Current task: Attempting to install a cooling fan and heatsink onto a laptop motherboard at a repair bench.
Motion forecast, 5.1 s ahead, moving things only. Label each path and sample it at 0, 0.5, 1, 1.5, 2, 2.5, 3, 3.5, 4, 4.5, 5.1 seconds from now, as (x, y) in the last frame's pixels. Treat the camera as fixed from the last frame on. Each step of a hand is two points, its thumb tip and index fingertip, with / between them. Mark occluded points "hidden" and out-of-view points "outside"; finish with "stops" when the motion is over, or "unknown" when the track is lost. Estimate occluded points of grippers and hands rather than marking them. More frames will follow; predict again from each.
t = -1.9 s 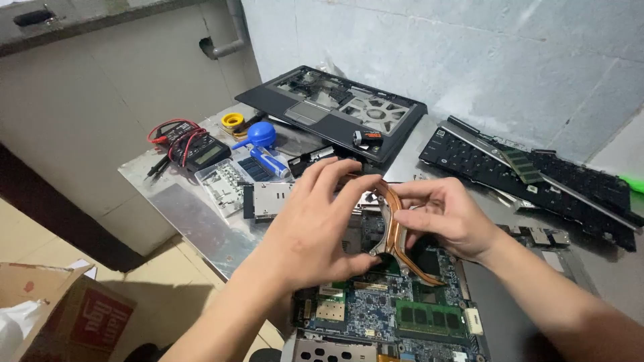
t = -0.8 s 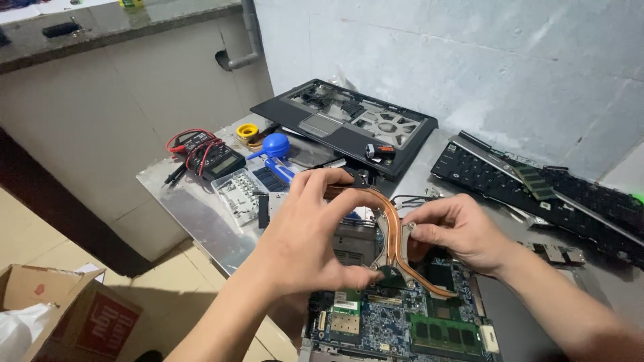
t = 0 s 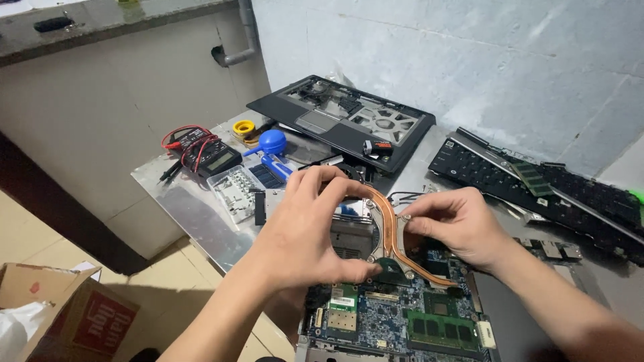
copper heatsink with heat pipes: (389, 229) (391, 224) (393, 218) (393, 215) (393, 215) (390, 224) (395, 263) (407, 288) (404, 301) (399, 293) (403, 297)
left hand: (376, 271)/(368, 194) (380, 267)/(363, 189) (391, 262)/(362, 186) (393, 260)/(360, 176) (393, 260)/(361, 179) (382, 269)/(366, 180) (377, 314)/(380, 209) (393, 343)/(384, 247) (383, 353)/(388, 255) (367, 266)/(377, 247) (370, 271)/(378, 251)
right hand: (407, 227)/(401, 215) (410, 219)/(404, 207) (412, 207)/(406, 201) (411, 201)/(410, 197) (411, 202)/(409, 200) (410, 214)/(405, 207) (418, 262)/(408, 252) (418, 306)/(420, 282) (412, 311)/(410, 299) (409, 298)/(404, 290) (410, 293)/(406, 279)

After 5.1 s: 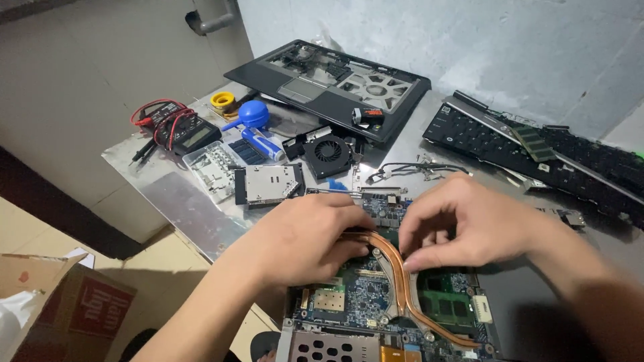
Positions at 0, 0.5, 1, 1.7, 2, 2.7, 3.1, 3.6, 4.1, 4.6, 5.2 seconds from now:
copper heatsink with heat pipes: (399, 276) (400, 274) (395, 226) (385, 252) (371, 244) (381, 240) (396, 189) (477, 131) (491, 137) (482, 138) (473, 139)
black laptop cooling fan: (328, 154) (328, 154) (328, 154) (328, 154) (328, 154) (328, 154) (328, 154) (328, 154) (328, 150) (327, 148) (341, 176)
left hand: (362, 249)/(371, 228) (363, 249)/(370, 228) (350, 211)/(354, 192) (347, 225)/(359, 205) (337, 217)/(348, 203) (336, 215)/(353, 196) (317, 161)/(324, 133) (272, 182)/(265, 146) (340, 169)/(316, 143) (337, 172)/(314, 130) (316, 210)/(339, 139)
right hand: (405, 271)/(401, 257) (410, 298)/(415, 272) (411, 243)/(400, 219) (408, 316)/(398, 263) (400, 317)/(377, 260) (367, 293)/(393, 241) (408, 222)/(398, 182) (458, 156)/(476, 126) (468, 152)/(496, 134) (456, 157)/(482, 116) (388, 191)/(382, 153)

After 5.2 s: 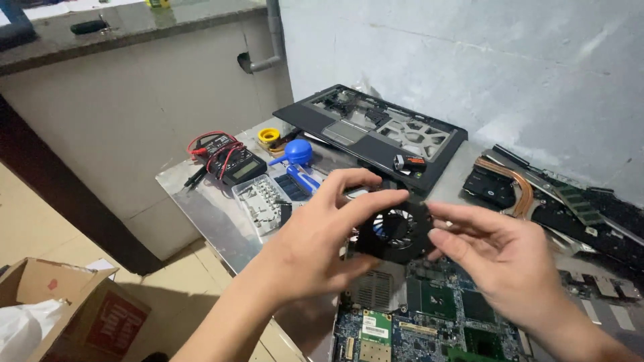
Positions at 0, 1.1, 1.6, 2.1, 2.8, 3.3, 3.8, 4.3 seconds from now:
black laptop cooling fan: (393, 226) (396, 246) (396, 250) (359, 249) (392, 269) (380, 276) stops
left hand: (367, 257)/(399, 194) (395, 303)/(402, 200) (356, 248)/(366, 209) (352, 226)/(358, 216) (338, 277)/(348, 264) (321, 284)/(340, 281) (324, 277)/(362, 279) (338, 282)/(370, 293)
right hand: (435, 243)/(429, 206) (440, 251)/(447, 206) (421, 271)/(425, 254) (396, 332)/(387, 251) (389, 323)/(385, 241) (386, 319)/(368, 267) (400, 305)/(376, 266) (406, 309)/(373, 278)

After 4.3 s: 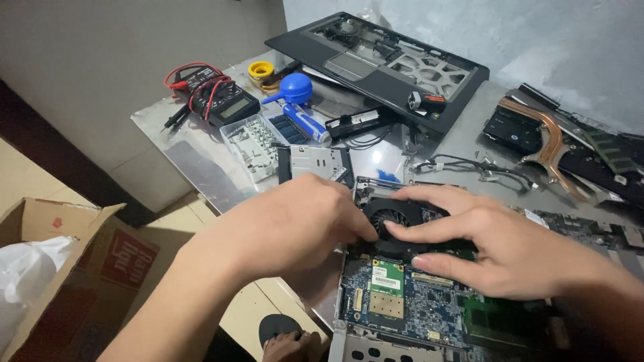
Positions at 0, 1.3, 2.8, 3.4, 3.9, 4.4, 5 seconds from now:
black laptop cooling fan: (394, 225) (393, 225) (403, 211) (409, 201) (428, 194) (403, 223) (398, 201)
left hand: (345, 234)/(380, 245) (335, 230)/(382, 238) (375, 199)/(391, 201) (380, 155)/(386, 161) (382, 177)/(381, 169) (372, 192)/(378, 177) (387, 207)/(391, 153)
right hand: (419, 262)/(382, 229) (420, 257)/(384, 203) (438, 217)/(414, 165) (413, 254)/(415, 148) (415, 242)/(439, 138) (420, 261)/(396, 171) (433, 220)/(435, 154)

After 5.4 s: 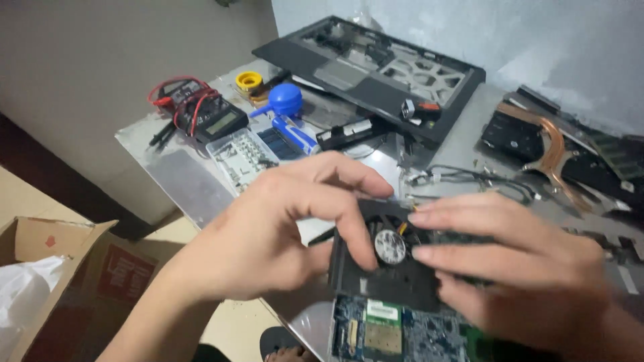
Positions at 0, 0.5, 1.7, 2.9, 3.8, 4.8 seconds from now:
black laptop cooling fan: (389, 253) (414, 277) (406, 241) (387, 244) stops
left hand: (332, 255)/(369, 262) (389, 322)/(402, 276) (361, 270)/(362, 236) (356, 256)/(370, 262) (344, 259)/(362, 262) (356, 276)/(366, 270)
right hand: (424, 278)/(412, 256) (439, 231)/(417, 235) (422, 230)/(416, 198) (390, 280)/(368, 235) (392, 285)/(372, 257) (404, 290)/(381, 268)

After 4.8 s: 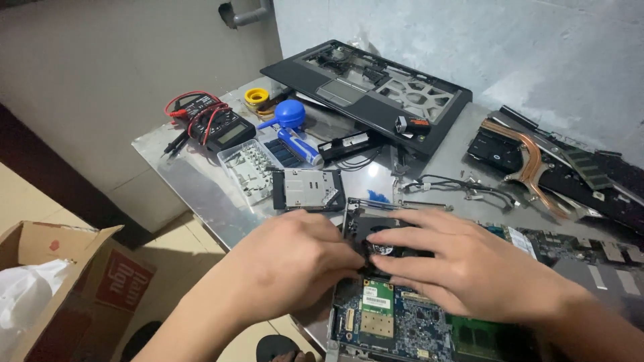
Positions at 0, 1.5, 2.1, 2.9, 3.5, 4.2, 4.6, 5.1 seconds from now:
left hand: (355, 270)/(363, 266) (324, 255)/(330, 248) (329, 256)/(335, 251) (328, 259)/(363, 247) (305, 249)/(353, 246) (319, 246)/(355, 250) (320, 251)/(353, 257) (317, 264)/(345, 268)
right hand: (397, 284)/(376, 264) (404, 279)/(380, 262) (395, 285)/(371, 265) (405, 284)/(366, 258) (402, 277)/(380, 247) (402, 283)/(385, 268) (401, 280)/(375, 273) (391, 281)/(367, 261)

